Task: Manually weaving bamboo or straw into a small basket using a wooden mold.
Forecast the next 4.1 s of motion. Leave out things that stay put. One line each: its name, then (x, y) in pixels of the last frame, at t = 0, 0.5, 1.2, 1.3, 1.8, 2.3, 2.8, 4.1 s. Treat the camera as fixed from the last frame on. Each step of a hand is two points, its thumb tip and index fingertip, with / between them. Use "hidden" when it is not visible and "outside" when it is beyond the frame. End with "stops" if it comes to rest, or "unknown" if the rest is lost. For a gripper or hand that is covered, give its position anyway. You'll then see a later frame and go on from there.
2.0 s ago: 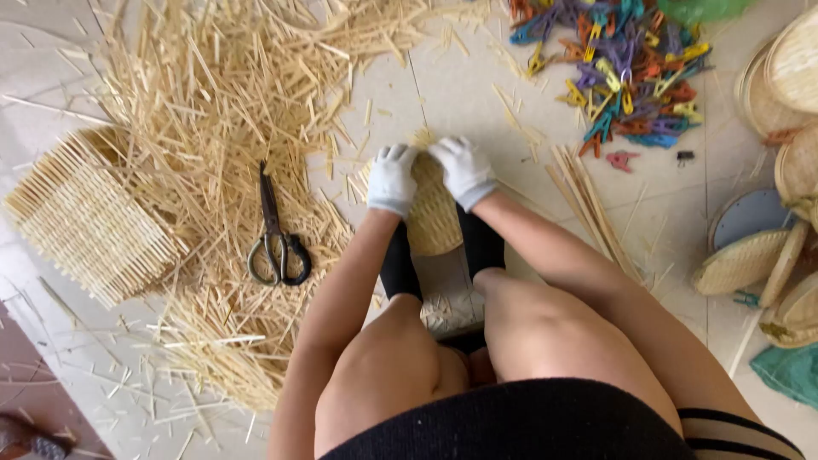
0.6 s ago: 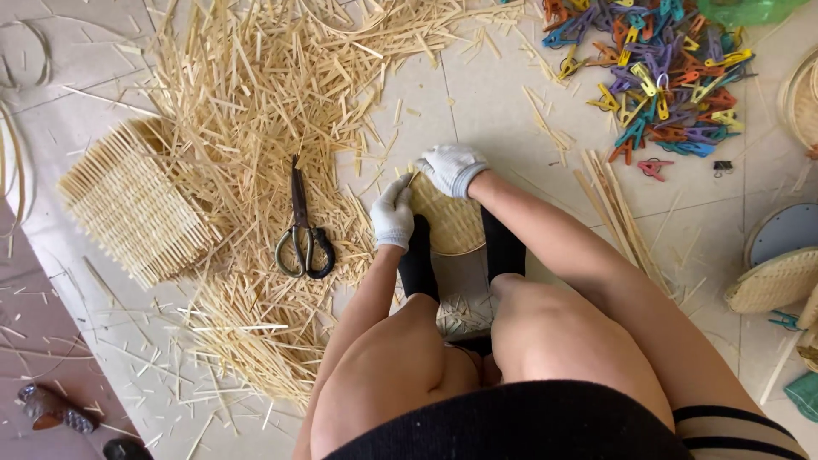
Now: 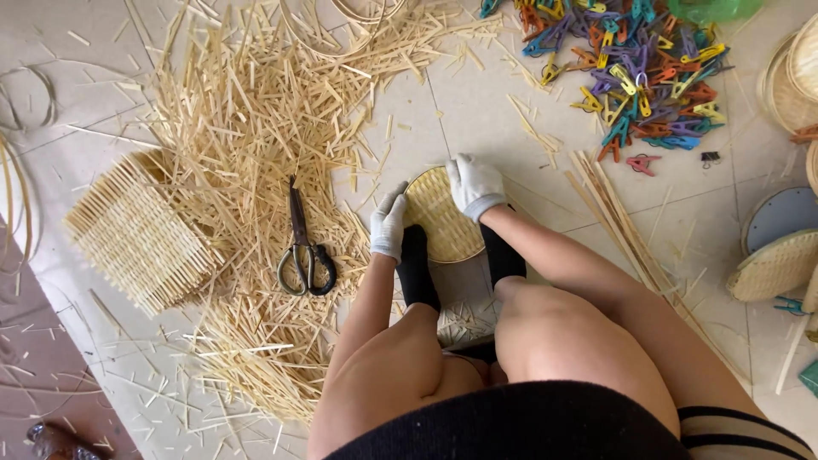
round woven bamboo basket: (446, 215) (451, 213) (488, 240) (488, 240) (466, 178) (469, 158) (469, 152) (446, 162)
round wooden mold with block handle: hidden hidden hidden hidden hidden (464, 144) (468, 136) (449, 161)
left hand: (403, 195)/(404, 182) (409, 193)/(408, 183) (244, 332)/(238, 308) (330, 292)/(329, 274) (432, 193)/(426, 180) (446, 182)/(438, 167) (442, 166)/(444, 160) (466, 202)/(463, 195)
right hand: (445, 158)/(451, 159) (456, 153)/(461, 151) outside (723, 183)/(733, 162) (524, 214)/(509, 178) (478, 157)/(489, 132) (480, 148)/(497, 128) (483, 182)/(472, 172)

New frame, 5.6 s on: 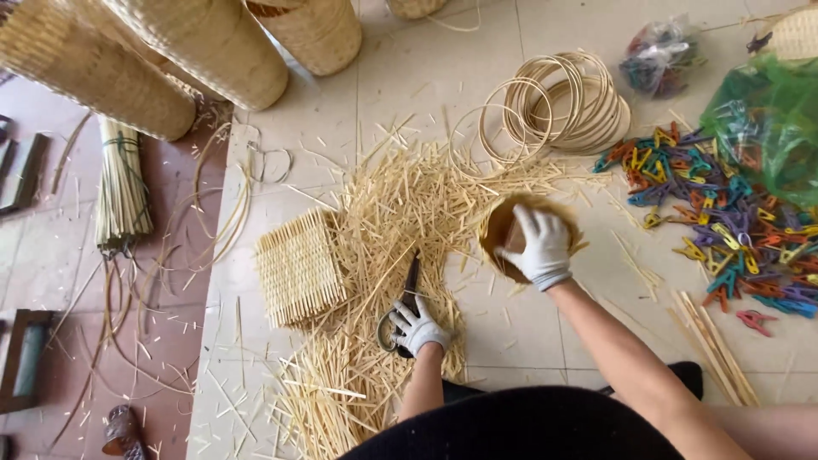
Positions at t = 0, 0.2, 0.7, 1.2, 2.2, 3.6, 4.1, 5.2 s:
round woven bamboo basket: (524, 235) (531, 246) (526, 297) (519, 308) (522, 326) (561, 294) (561, 283) (549, 290)
round wooden mold with block handle: (524, 234) (528, 247) (526, 295) (517, 307) (528, 313) (538, 297) (535, 282) (532, 278)
large black scissors: (406, 305) (406, 303) (411, 313) (390, 340) (467, 358) (496, 361) (510, 352) (507, 349)
left hand: (458, 331)/(413, 293) (459, 327)/(413, 290) (411, 316)/(382, 320) (391, 350)/(379, 353) (471, 360)/(452, 361) (500, 360)/(483, 365) (505, 358)/(499, 340) (507, 352)/(494, 342)
right hand: (496, 256)/(516, 208) (494, 265)/(537, 218) (525, 327)/(526, 311) (555, 328)/(541, 320) (541, 337)/(548, 309) (565, 302)/(589, 215) (567, 305)/(566, 256) (541, 322)/(561, 248)

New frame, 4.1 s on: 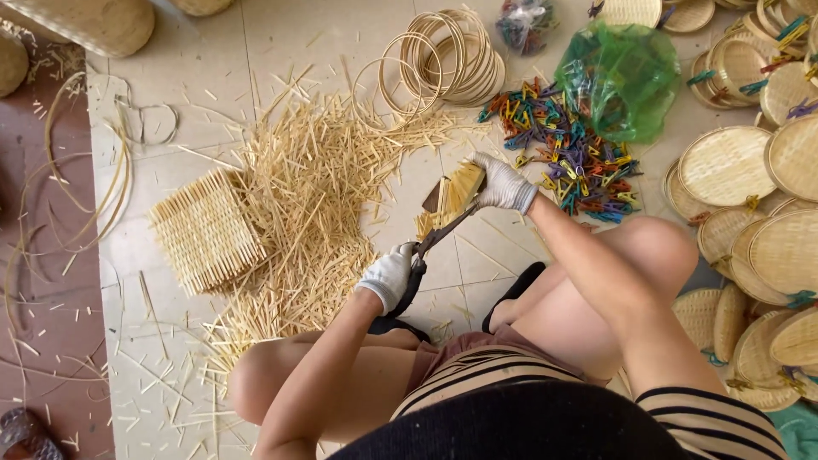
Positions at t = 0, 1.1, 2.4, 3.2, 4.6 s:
round wooden mold with block handle: (436, 197) (433, 188) (448, 184) (440, 194) (434, 199)
left hand: (419, 261)/(412, 249) (420, 258)/(408, 253) (421, 269)/(410, 275) (410, 252)/(418, 276) (413, 250)/(414, 262)
right hand: (464, 211)/(459, 171) (445, 225)/(454, 157) (476, 204)/(474, 161) (455, 222)/(462, 179) (452, 229)/(451, 168)

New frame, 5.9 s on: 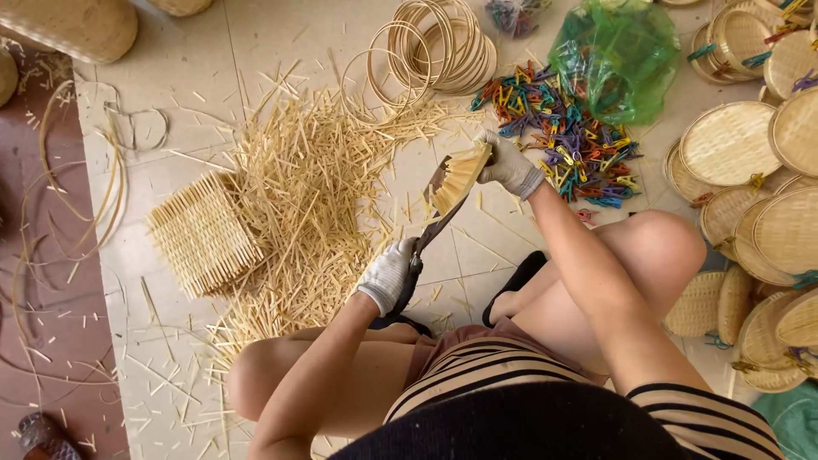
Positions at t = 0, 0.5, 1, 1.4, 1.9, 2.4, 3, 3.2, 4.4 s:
round woven bamboo basket: (460, 180) (452, 190) (448, 203) (454, 204) (454, 201) (449, 202) (454, 190) (454, 193) (434, 204)
round wooden mold with block handle: (440, 180) (434, 187) (435, 186) (441, 193) (443, 180) (443, 181) (440, 179) (441, 181) (430, 199)
large black scissors: (419, 245) (422, 246) (420, 251) (421, 256) (419, 254) (409, 244) (416, 254) (417, 252) (389, 297)
left hand: (415, 260)/(415, 240) (418, 257)/(414, 245) (421, 263)/(410, 266) (419, 269)/(413, 267) (416, 263)/(407, 263) (413, 263)/(401, 256) (406, 254)/(410, 275) (417, 275)/(406, 274) (388, 298)/(373, 295)
right hand: (472, 178)/(470, 148) (458, 202)/(462, 162) (451, 220)/(460, 175) (465, 209)/(465, 179) (456, 210)/(463, 172) (454, 212)/(461, 173) (458, 208)/(461, 176) (457, 209)/(462, 163) (452, 223)/(450, 205)

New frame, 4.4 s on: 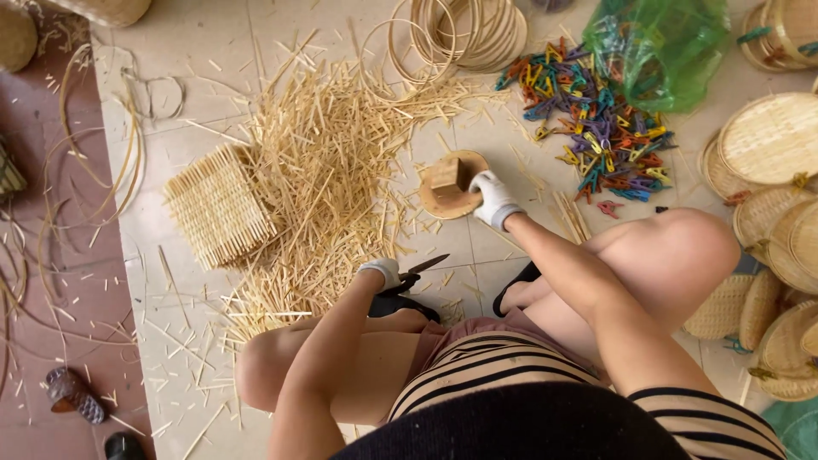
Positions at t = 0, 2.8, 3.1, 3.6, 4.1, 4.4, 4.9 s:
large black scissors: (404, 279) (354, 225) (358, 224) (322, 230) stops
left hand: (403, 280)/(388, 276) (381, 242)/(371, 229) (384, 241)/(374, 227) (388, 237)/(379, 219) (326, 256)/(313, 220) (282, 249)/(272, 217) (372, 187)/(375, 184)

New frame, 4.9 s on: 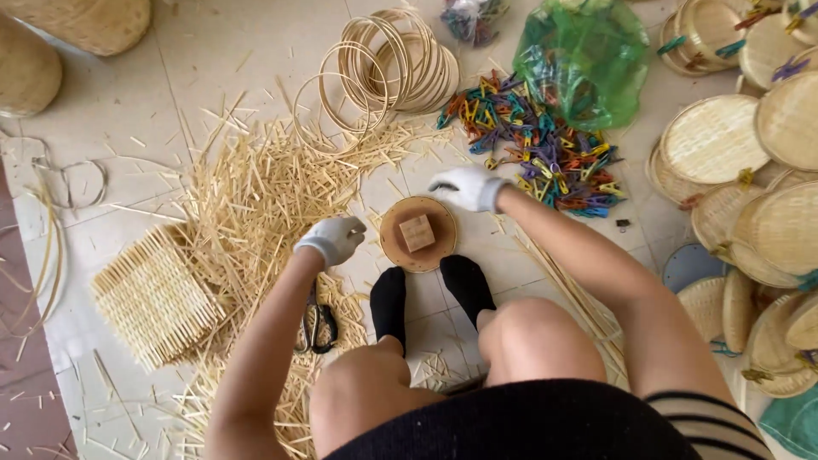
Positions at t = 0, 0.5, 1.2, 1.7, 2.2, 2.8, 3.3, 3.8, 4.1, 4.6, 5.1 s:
round woven bamboo basket: (418, 235) (413, 240) (410, 243) (411, 248) (409, 253) (413, 247) (413, 249) (425, 222) (415, 253) (414, 251) (410, 243)
round wooden mold with block handle: (418, 234) (413, 242) (409, 246) (411, 252) (407, 237) (273, 208) (268, 216) stops
left hand: (362, 237)/(363, 230) (362, 221)/(363, 213) (388, 219)/(393, 225) (386, 230)/(387, 233) (422, 256)/(429, 233) (298, 210)/(271, 193) (387, 225)/(385, 228) (381, 225)/(378, 228) (386, 228)/(383, 229) (383, 240)/(381, 239) (376, 231)/(374, 230)
right hand: (438, 195)/(433, 190) (413, 209)/(417, 209) (415, 212)/(420, 223) (417, 213)/(415, 218) (415, 218)/(416, 217) (414, 213)/(412, 213) (404, 223)/(407, 220) (446, 198)/(441, 190) (434, 228)/(431, 223) (394, 225)/(396, 226) (444, 239)/(453, 237)

